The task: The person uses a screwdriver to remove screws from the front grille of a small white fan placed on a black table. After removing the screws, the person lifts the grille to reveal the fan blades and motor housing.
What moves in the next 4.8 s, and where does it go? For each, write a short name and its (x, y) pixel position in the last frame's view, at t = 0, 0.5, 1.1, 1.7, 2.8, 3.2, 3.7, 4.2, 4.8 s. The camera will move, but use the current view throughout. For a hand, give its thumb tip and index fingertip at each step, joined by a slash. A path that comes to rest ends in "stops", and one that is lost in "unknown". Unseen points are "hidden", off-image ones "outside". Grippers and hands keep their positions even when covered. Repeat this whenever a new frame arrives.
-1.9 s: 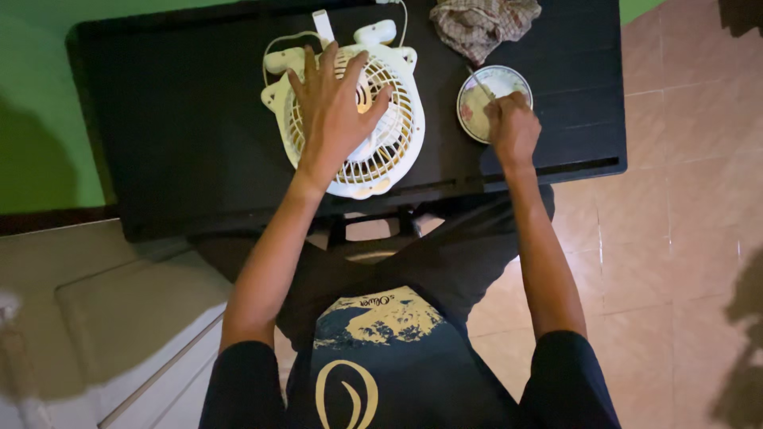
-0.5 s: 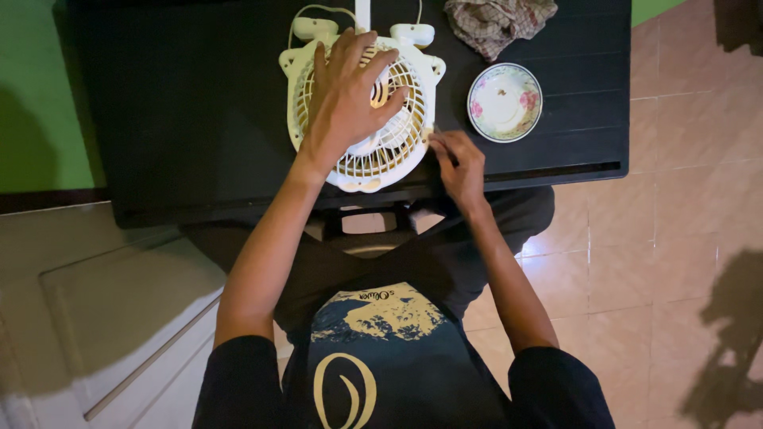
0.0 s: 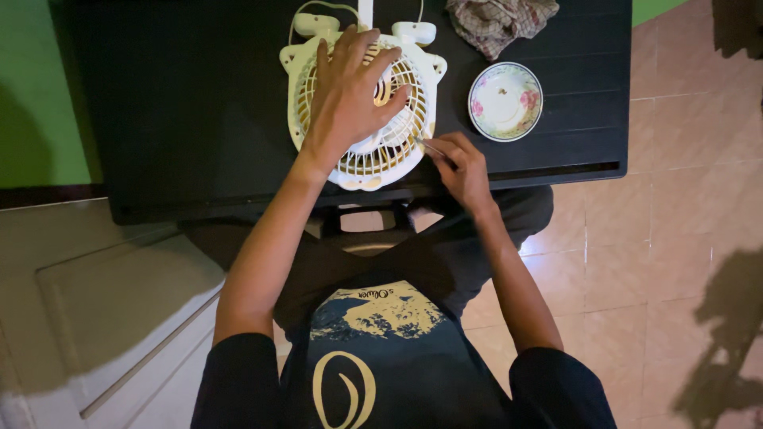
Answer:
screwdriver: (444, 156) (490, 144) (467, 133) (459, 129) (432, 139) (424, 144) (426, 144) (447, 144) (444, 144)
left hand: (406, 91)/(395, 53) (405, 92)/(394, 54) (404, 92)/(393, 54) (406, 95)/(392, 54) (421, 104)/(407, 64) stops
right hand: (431, 152)/(430, 140) (497, 158)/(486, 136) (501, 137)/(472, 126) (488, 137)/(465, 123) (463, 160)/(454, 149) (443, 157)/(438, 148) (444, 156)/(440, 150) (443, 147)/(461, 150) (446, 147)/(458, 149)

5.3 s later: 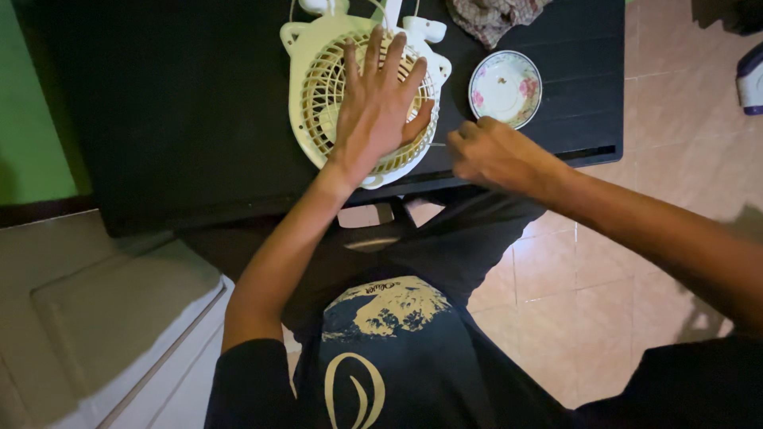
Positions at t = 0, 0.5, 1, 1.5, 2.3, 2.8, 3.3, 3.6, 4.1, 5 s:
right hand: (474, 161)/(479, 158) (457, 148)/(464, 146) (464, 154)/(464, 148) (469, 160)/(471, 154) (468, 160)/(465, 156) (461, 148)/(463, 148) (474, 166)/(480, 162) (464, 155)/(453, 146) (473, 157)/(473, 148) (469, 165)/(477, 162)

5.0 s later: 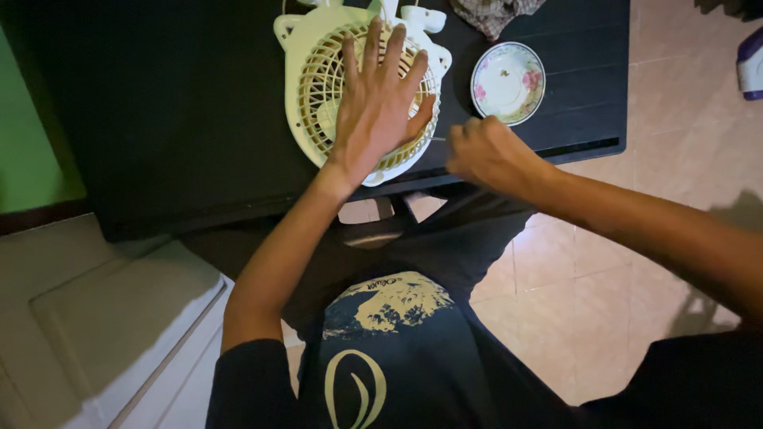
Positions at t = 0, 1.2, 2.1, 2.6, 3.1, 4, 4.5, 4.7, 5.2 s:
screwdriver: (451, 141) (452, 142) (452, 142) (452, 139) (448, 139) (478, 153) (451, 148) (447, 150) (443, 147)
left hand: (432, 95)/(420, 50) (431, 95)/(420, 51) (434, 96)/(421, 51) (434, 96)/(421, 51) (433, 95)/(422, 51) (422, 135)/(419, 61) (421, 141)/(426, 64) (426, 136)/(425, 61) (428, 138)/(426, 62)
right hand: (471, 162)/(479, 159) (473, 162)/(475, 155) (464, 150)/(465, 143) (472, 157)/(464, 147) (457, 146)/(461, 143) (495, 165)/(484, 150) (474, 159)/(452, 144) (462, 160)/(447, 146) (463, 157)/(444, 142)

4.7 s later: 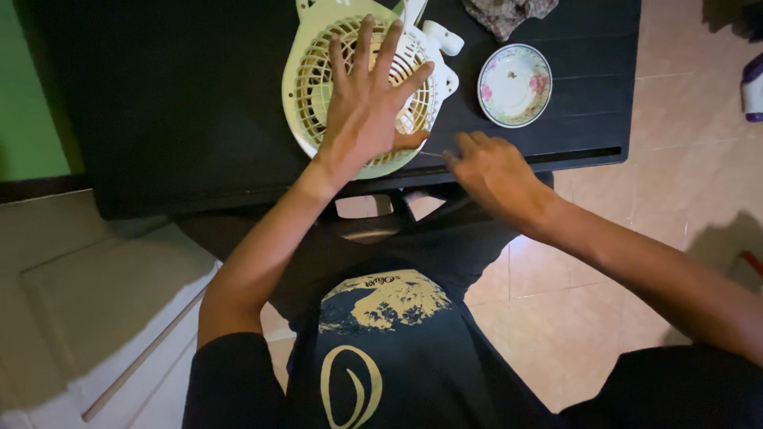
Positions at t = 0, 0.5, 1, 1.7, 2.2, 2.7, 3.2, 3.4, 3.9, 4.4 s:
left hand: (426, 140)/(430, 64) (428, 142)/(431, 65) (436, 135)/(434, 63) (433, 129)/(437, 64) (437, 131)/(439, 65) (435, 132)/(438, 65) (438, 125)/(437, 62) (440, 126)/(438, 59) (444, 123)/(441, 64) (437, 126)/(436, 62)
right hand: (461, 167)/(447, 151) (461, 165)/(444, 147) (455, 176)/(456, 167) (456, 182)/(463, 178) (443, 155)/(449, 159) (450, 173)/(455, 163) (451, 166)/(452, 162) (460, 173)/(463, 169) (452, 158)/(456, 161) (463, 182)/(473, 181)

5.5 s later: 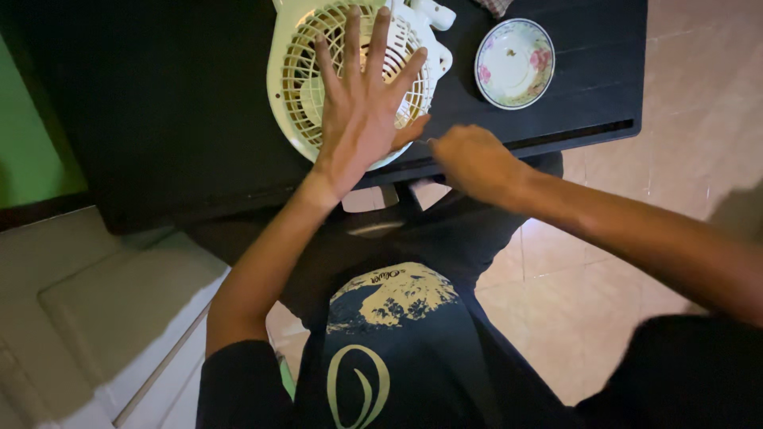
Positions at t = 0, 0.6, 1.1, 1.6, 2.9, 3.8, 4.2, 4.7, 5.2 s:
small white fan: (353, 77) (355, 77) (361, 84) (368, 84) (368, 79) (345, 87) stops
screwdriver: (432, 143) (478, 156) (428, 147) (417, 149) (473, 142) (529, 53) (527, 56) (533, 52) (498, 91)
left hand: (431, 114)/(421, 52) (420, 113)/(416, 45) (421, 126)/(409, 33) (402, 139)/(390, 17) (424, 89)/(361, 11) (394, 122)/(377, 45) (388, 123)/(381, 52) stops
right hand: (440, 154)/(441, 150) (487, 162)/(482, 172) (412, 153)/(405, 141) (412, 145)/(402, 140) (454, 153)/(447, 145) (524, 63)/(529, 60) (514, 70)/(522, 69) (516, 67)/(524, 68) (483, 98)/(483, 99)

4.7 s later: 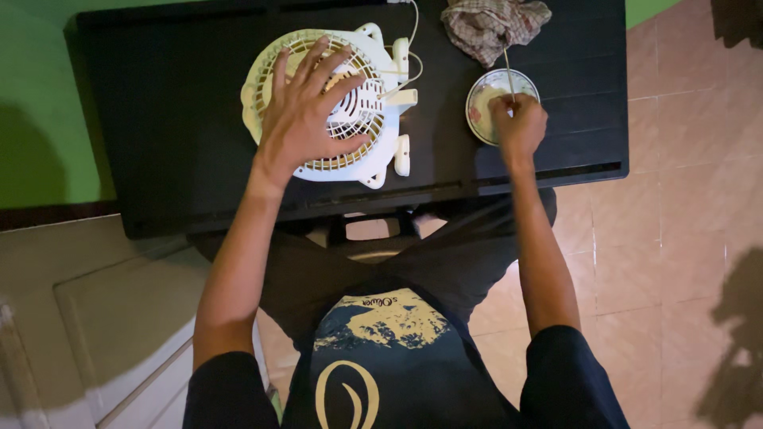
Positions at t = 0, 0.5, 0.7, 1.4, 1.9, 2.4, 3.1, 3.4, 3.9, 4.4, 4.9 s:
screwdriver: (511, 89) (475, 121) (426, 151) (414, 166) (445, 153) (448, 144) (411, 154) (400, 153) (396, 153) (411, 157) (415, 159)
right hand: (496, 102)/(505, 103) (461, 127)/(462, 128) (418, 156)/(418, 148) (413, 165)/(409, 153) (437, 167)/(437, 143) (473, 148)/(451, 137) (434, 168)/(436, 166) (423, 166)/(426, 164) (409, 160)/(406, 152) (427, 158)/(428, 155) (438, 180)/(443, 179)

